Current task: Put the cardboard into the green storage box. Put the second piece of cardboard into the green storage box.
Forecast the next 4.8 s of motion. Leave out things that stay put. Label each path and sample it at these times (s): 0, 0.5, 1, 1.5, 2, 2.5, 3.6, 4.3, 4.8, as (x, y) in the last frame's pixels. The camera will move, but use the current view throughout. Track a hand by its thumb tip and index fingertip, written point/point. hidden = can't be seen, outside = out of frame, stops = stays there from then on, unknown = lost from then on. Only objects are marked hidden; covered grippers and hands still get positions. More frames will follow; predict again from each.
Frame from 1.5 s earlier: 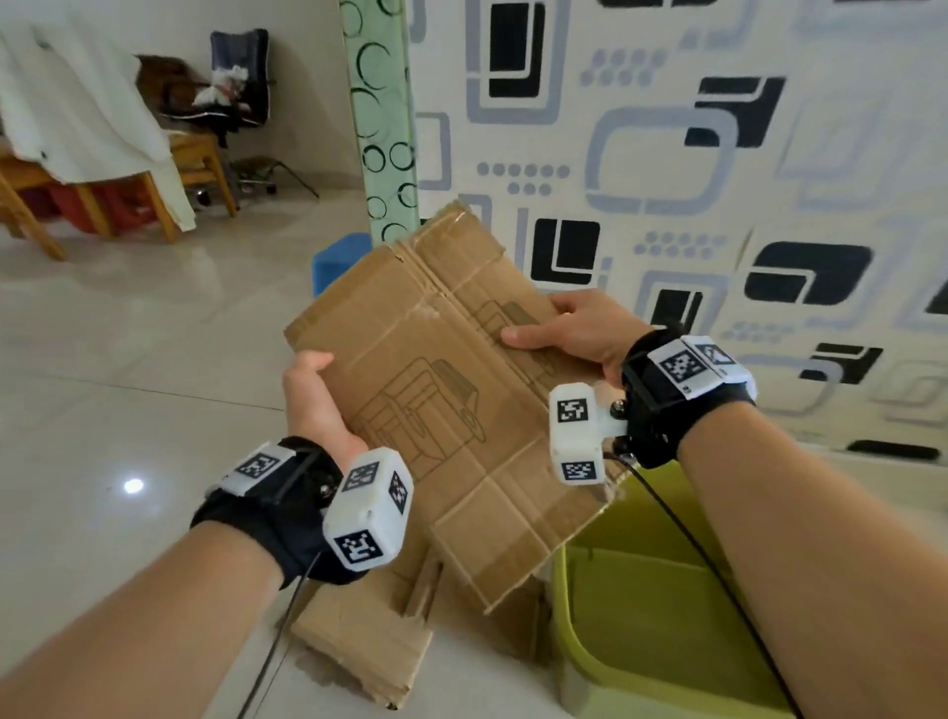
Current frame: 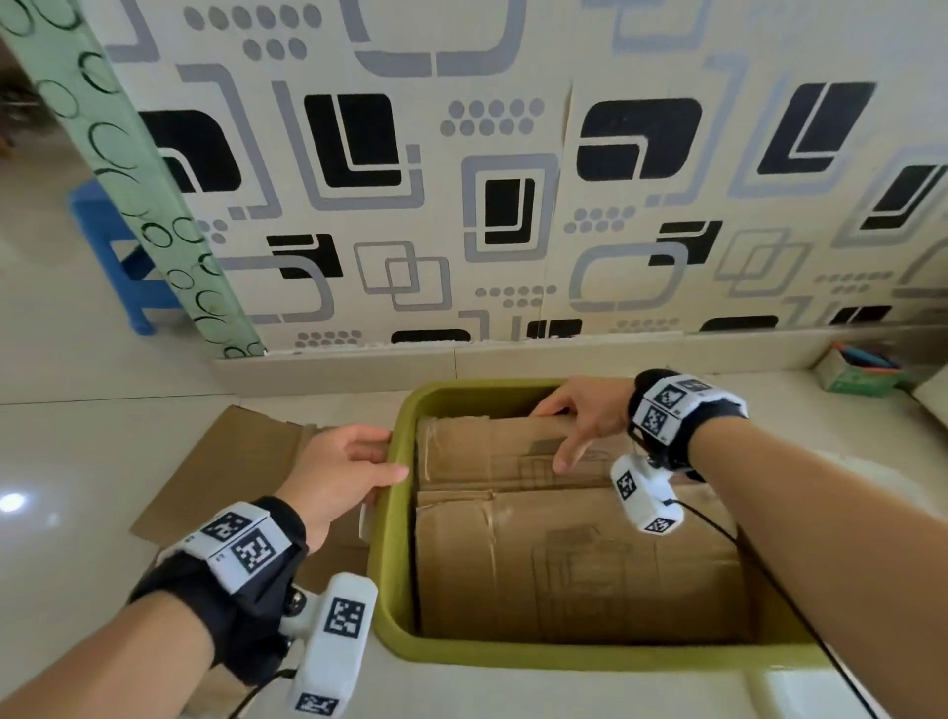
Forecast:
flattened cardboard with line drawing: (578, 537) (563, 552) (565, 555) (558, 557) (434, 623) stops
flattened cardboard with printed codes: (341, 541) (341, 541) (341, 541) (341, 541) (341, 541) (341, 541) (280, 517) (494, 391) (579, 515)
left hand: (405, 475)/(396, 439) (403, 472)/(407, 397) (400, 467)/(411, 386) (404, 468)/(411, 386) (259, 434)/(267, 427) (183, 546)/(205, 537) (235, 527)/(236, 525) (277, 381)/(295, 382) (407, 446)/(408, 442)
right hand: (550, 473)/(526, 429) (547, 517)/(517, 463) (567, 541)/(492, 515) (587, 559)/(503, 519) (399, 324)/(416, 347) (287, 504)/(298, 466) (231, 444)/(244, 416) (564, 294)/(566, 268) (652, 447)/(648, 425)

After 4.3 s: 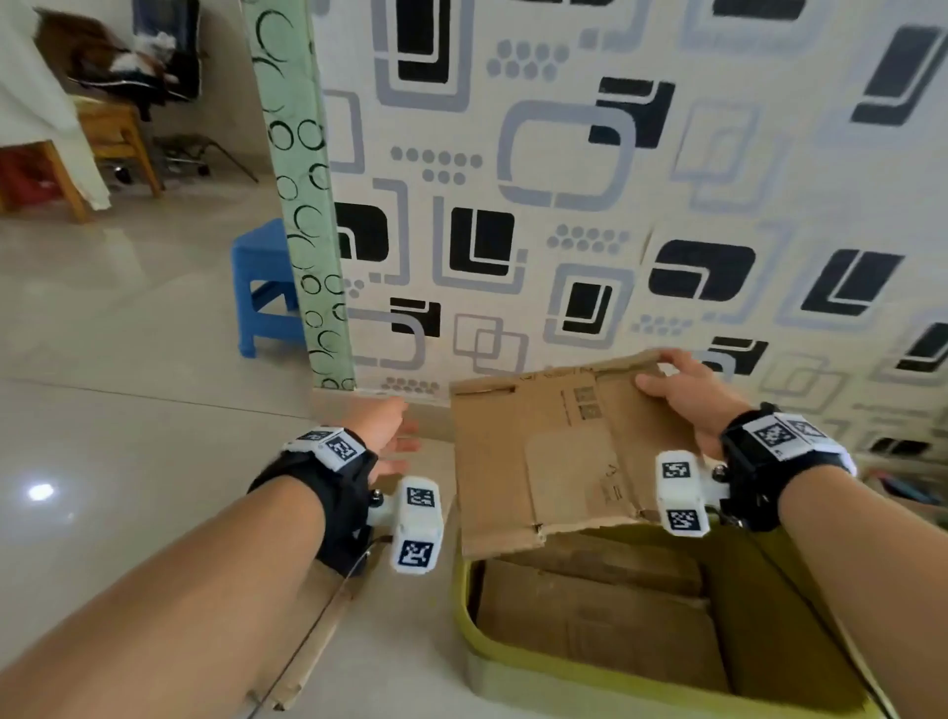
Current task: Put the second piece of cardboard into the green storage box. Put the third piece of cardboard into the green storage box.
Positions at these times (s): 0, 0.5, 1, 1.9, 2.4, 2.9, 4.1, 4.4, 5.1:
flattened cardboard with printed codes: (563, 452) (621, 583) (599, 606) (586, 636) (608, 622) (608, 622) (608, 622) (608, 622) hidden
plain creased cardboard: (308, 630) (308, 630) (308, 630) (308, 630) (308, 630) (306, 536) (463, 462) (607, 520) (601, 602)
left hand: (404, 410)/(412, 414) (484, 485)/(483, 482) (487, 489)/(472, 482) (488, 509)/(479, 513) (302, 450)/(300, 460) (218, 545)/(230, 551) (365, 415)/(354, 427) (519, 456)/(495, 450) (539, 531)/(505, 478)
right hand: (636, 381)/(638, 361) (698, 527)/(694, 508) (653, 550)/(663, 538) (608, 648)/(592, 563) (460, 411)/(466, 418) (341, 481)/(375, 455) (536, 394)/(586, 402) (729, 501)/(744, 522) (714, 566)/(728, 569)

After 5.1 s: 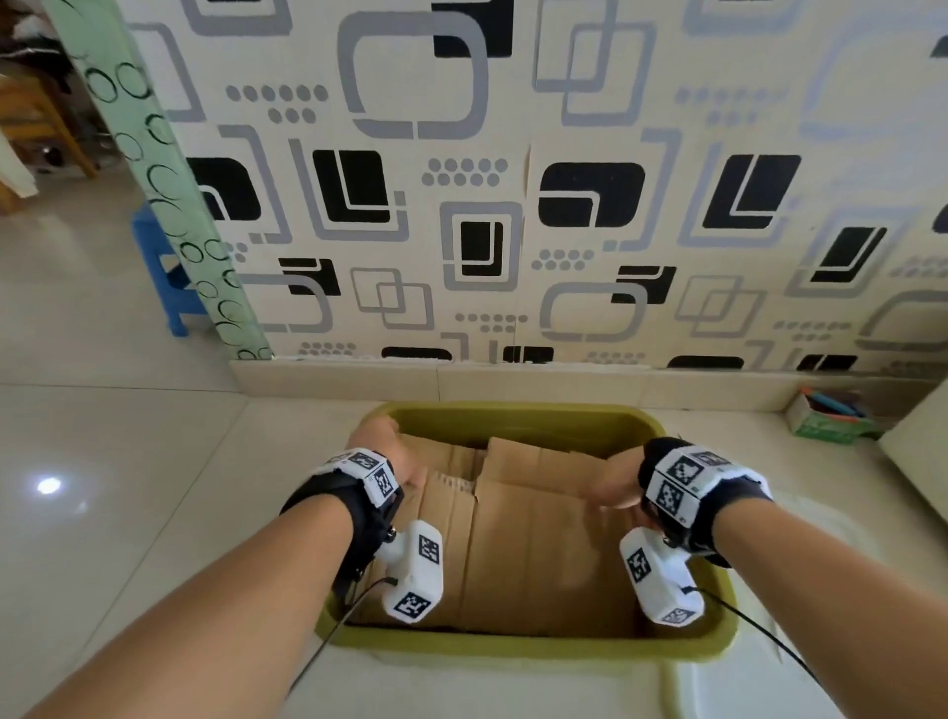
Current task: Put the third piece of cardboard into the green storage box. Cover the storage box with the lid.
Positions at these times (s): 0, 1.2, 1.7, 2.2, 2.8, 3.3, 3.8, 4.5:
plain creased cardboard: (507, 541) (513, 583) (517, 587) (508, 579) (509, 563) stops
white plastic lid with handle: (770, 630) (770, 630) (770, 630) (770, 630) (770, 630) (770, 630) (838, 613) (888, 549)
right hand: (589, 498)/(610, 499) (570, 586)/(555, 490) (570, 586)/(555, 489) (562, 544)/(565, 513) (751, 418)/(763, 440) (789, 579)/(813, 593) (800, 600)/(798, 608) (817, 519)/(838, 524)

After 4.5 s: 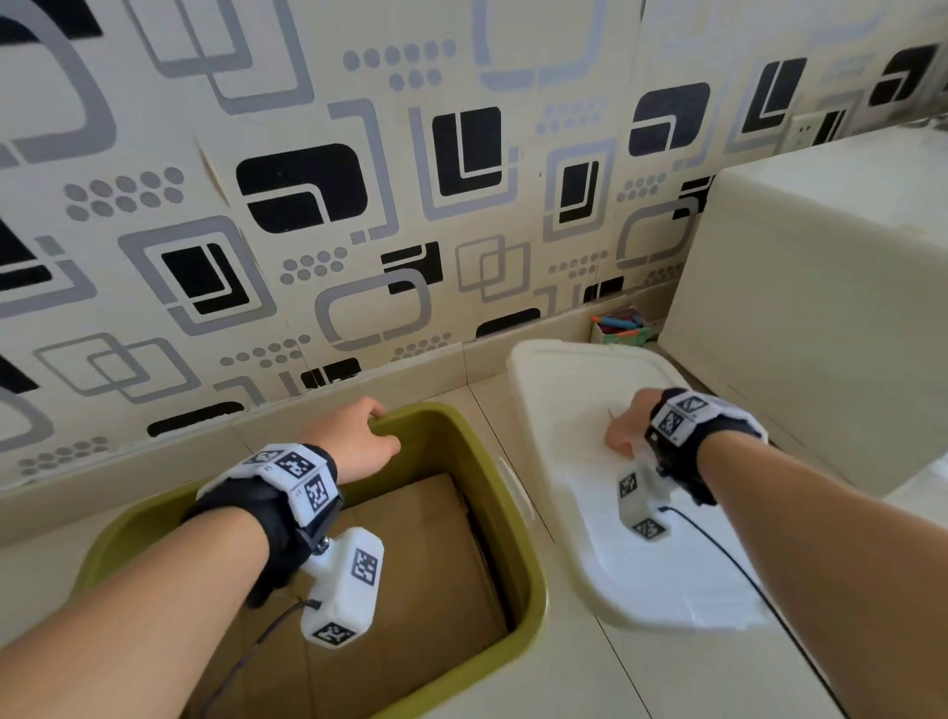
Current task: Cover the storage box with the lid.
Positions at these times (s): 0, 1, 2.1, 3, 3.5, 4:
white plastic lid with handle: (630, 474) (238, 572) (273, 598) (251, 626) (275, 609) (269, 615)
left hand: (399, 443)/(386, 414) (10, 522)/(29, 538) (54, 678)/(46, 678) (76, 649)/(50, 678) (80, 649)/(73, 650) (76, 655)/(61, 664)
right hand: (609, 445)/(627, 441) (274, 564)/(270, 514) (308, 482)/(316, 479) (454, 483)/(502, 485) (469, 475)/(504, 466) (468, 493)/(494, 464)

